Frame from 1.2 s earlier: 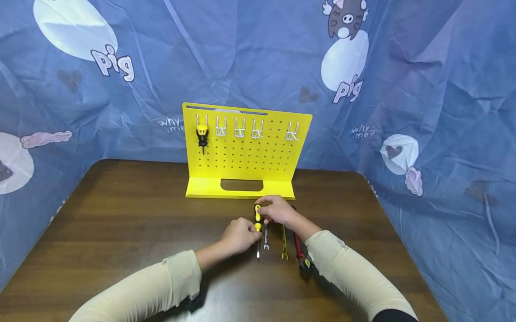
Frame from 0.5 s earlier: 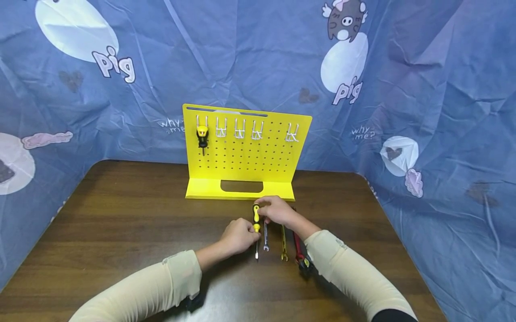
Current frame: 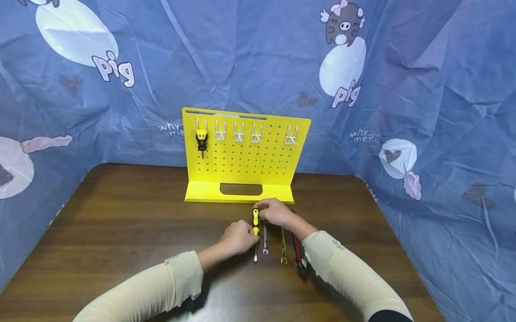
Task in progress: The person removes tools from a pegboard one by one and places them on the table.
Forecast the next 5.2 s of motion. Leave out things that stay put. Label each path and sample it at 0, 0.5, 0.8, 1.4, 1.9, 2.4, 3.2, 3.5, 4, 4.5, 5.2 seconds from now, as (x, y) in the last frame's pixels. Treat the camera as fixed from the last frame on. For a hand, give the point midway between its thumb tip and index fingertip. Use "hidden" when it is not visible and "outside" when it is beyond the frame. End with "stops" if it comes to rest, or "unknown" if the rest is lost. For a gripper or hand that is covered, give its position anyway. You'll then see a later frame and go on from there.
stubby yellow and black screwdriver: (202, 141) (202, 141) (202, 141) (202, 141) (202, 141) (202, 141) (202, 145) (202, 147) (202, 148) (203, 150) (219, 167)
left hand: (252, 236) (253, 237) (253, 238) (228, 204) (203, 166) (206, 157) (205, 162) (204, 165) (203, 168) (205, 169) (220, 184)
right hand: (255, 209) (254, 210) (251, 199) (221, 166) (211, 147) (205, 139) (203, 140) (201, 141) (201, 142) (203, 143) (220, 159)

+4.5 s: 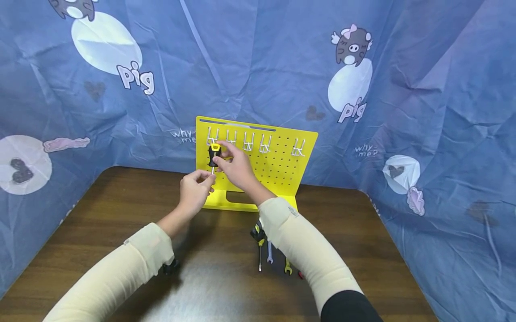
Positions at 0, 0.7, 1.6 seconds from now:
stubby yellow and black screwdriver: (214, 157) (229, 173) (245, 211)
left hand: (215, 175) (229, 190) (243, 223)
right hand: (215, 150) (229, 166) (244, 203)

